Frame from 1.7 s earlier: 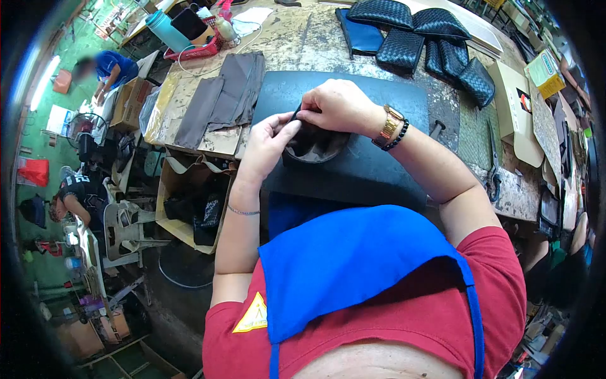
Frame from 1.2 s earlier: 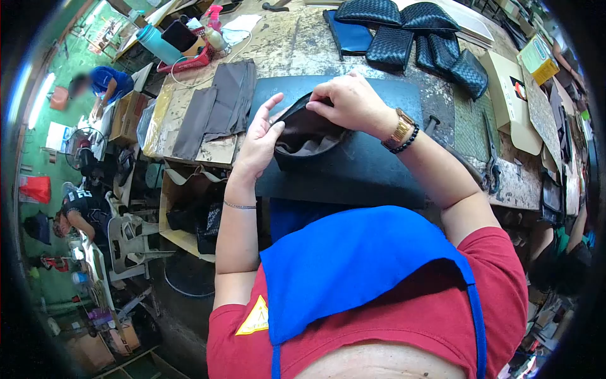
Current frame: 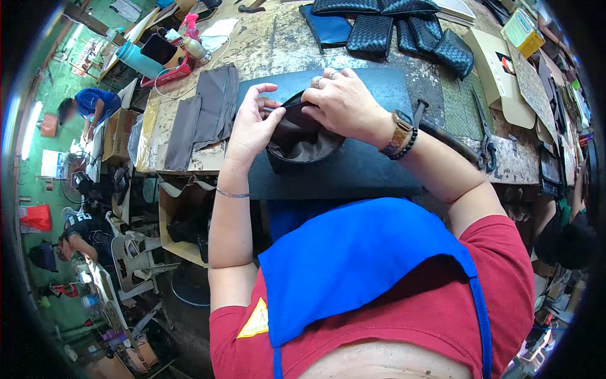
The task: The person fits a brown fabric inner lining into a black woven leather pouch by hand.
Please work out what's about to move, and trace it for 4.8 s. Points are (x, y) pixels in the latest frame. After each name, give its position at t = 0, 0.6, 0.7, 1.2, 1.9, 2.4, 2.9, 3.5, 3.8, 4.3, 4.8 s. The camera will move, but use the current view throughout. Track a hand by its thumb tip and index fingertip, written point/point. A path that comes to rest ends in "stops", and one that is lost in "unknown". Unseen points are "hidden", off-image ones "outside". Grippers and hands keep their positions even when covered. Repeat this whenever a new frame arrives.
left hand: (283, 111)/(274, 87) (287, 110)/(283, 78) (287, 110)/(284, 79) (294, 99)/(289, 78) (298, 103)/(302, 74) (308, 96)/(310, 77) (282, 103)/(294, 93) (275, 106)/(288, 102) (278, 103)/(280, 93) stops
right hand: (306, 111)/(316, 104) (312, 94)/(315, 89) (312, 93)/(316, 90) (306, 97)/(313, 90) (321, 89)/(329, 86) (321, 91)/(330, 88) (314, 98)/(309, 76) (305, 104)/(302, 97) (303, 96)/(307, 90) (298, 91)/(302, 86) (295, 92)/(301, 86)

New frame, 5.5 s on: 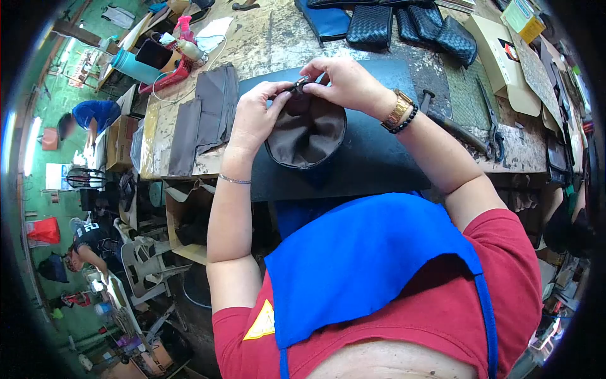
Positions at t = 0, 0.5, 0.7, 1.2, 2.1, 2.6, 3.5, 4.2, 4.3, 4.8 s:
black woven pouch with brown lining: (306, 135) (310, 132) (311, 132) (309, 143) (312, 167) (304, 173) (157, 246) hidden hidden hidden
black woven leather pouch: (369, 27) (369, 27) (369, 27) (369, 27) (369, 27) (369, 27) (369, 27) (369, 25) (367, 25) (291, 107)
left hand: (288, 96)/(289, 86) (290, 90)/(285, 86) (291, 91)/(285, 87) (278, 98)/(272, 92) (282, 143)/(279, 127) (278, 146)/(274, 136) (161, 276)/(164, 271) (211, 221)/(208, 218) (205, 226)/(201, 224) (257, 129)/(237, 111)
right hand: (309, 88)/(305, 73) (308, 89)/(305, 81) (305, 88)/(302, 79) (292, 96)/(276, 88) (297, 127)/(284, 121) (305, 128)/(283, 127) (342, 117)/(339, 114) (371, 24)/(392, 15) (367, 22)/(387, 14) (311, 148)/(287, 140)

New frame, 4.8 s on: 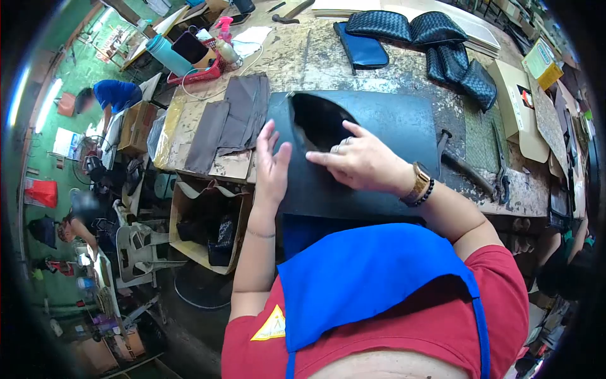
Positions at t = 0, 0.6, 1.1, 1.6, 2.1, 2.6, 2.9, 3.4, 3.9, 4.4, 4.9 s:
black woven leather pouch: (322, 128) (399, 66) (411, 66) stops
black woven pouch with smooth blue reverse side: (364, 50) (364, 50) (354, 41) (326, 113) (318, 121) (314, 129) stops
left hand: (287, 143)/(269, 122) (310, 157)/(299, 138) (313, 159)/(307, 144) (281, 133)/(281, 121) (338, 183)/(312, 137) (273, 264)/(247, 198) (285, 240)/(260, 176) (287, 234)/(259, 165) (295, 239)/(268, 159) (286, 253)/(274, 171) (275, 262)/(264, 172)
right hand: (336, 169)/(315, 158) (410, 64)/(416, 41) (357, 55)/(360, 54) (372, 79)/(371, 71) (339, 119)/(337, 99) (342, 126)/(337, 110) (340, 128)/(336, 114) (339, 131)/(333, 119) stops

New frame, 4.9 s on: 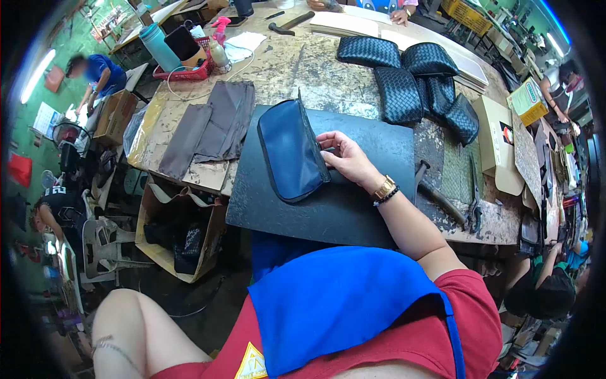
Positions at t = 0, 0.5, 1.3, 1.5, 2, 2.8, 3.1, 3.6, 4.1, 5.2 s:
black woven pouch with smooth blue reverse side: (293, 150) (289, 119) (305, 120) (294, 137) (296, 144) (313, 141) (311, 133) (309, 160) (323, 207) (322, 160)
left hand: (262, 292)/(265, 210) (316, 171)/(284, 133) (291, 161)/(294, 141) (263, 157)/(262, 138) (273, 151)/(272, 139) (293, 142)/(291, 132) (301, 146)/(300, 141) (300, 155)/(284, 140) (303, 195)/(316, 183) (251, 188)/(308, 158)
right hand: (320, 153)/(317, 140) (315, 161)/(310, 149) (319, 142)/(319, 127) (325, 143)/(325, 123) (324, 147)/(324, 131) (322, 126)/(326, 93) (336, 129)/(325, 107) (317, 151)/(321, 141) (307, 156)/(306, 165) (357, 105)/(340, 114)

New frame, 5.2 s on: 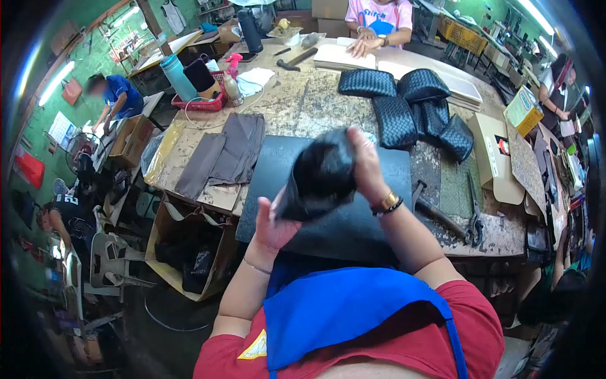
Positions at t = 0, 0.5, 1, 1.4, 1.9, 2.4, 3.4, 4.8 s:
black woven pouch with smooth blue reverse side: (320, 177) (288, 159) (311, 171) (324, 190) (313, 185) (315, 184) (307, 202) (316, 165)
left hand: (258, 197)/(308, 176) (247, 149)/(267, 140) (299, 167)/(293, 150) (298, 173)/(309, 168) (299, 171)/(296, 161) (291, 169)/(304, 161) (272, 160)/(301, 166) (284, 171)/(275, 133)
right hand: (350, 130)/(335, 138) (335, 146)/(341, 104) (322, 162)/(312, 140) (324, 164)/(320, 153) (307, 159)/(309, 157) (308, 153)/(307, 151) (315, 158)/(306, 172) (364, 131)/(316, 138)

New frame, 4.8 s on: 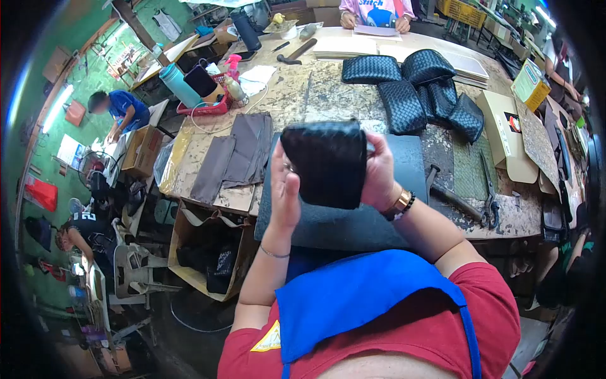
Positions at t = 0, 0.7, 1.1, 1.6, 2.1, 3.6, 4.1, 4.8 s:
black woven pouch with smooth blue reverse side: (325, 163) (294, 165) (305, 168) (327, 173) (297, 175) (322, 192) stops
left hand: (293, 173)/(281, 134) (253, 138)/(273, 130) (287, 162)/(295, 151) (306, 164)/(316, 161) (302, 196)/(290, 166) (304, 157)/(302, 154) (313, 165)/(307, 156) (305, 163)/(303, 159)
right hand: (371, 123)/(322, 136) (316, 178)/(298, 183) (328, 154)/(303, 164) (329, 212)/(301, 177) (321, 157)/(314, 159) (321, 158)/(317, 145) (321, 156)/(319, 148) (318, 159)/(316, 154)

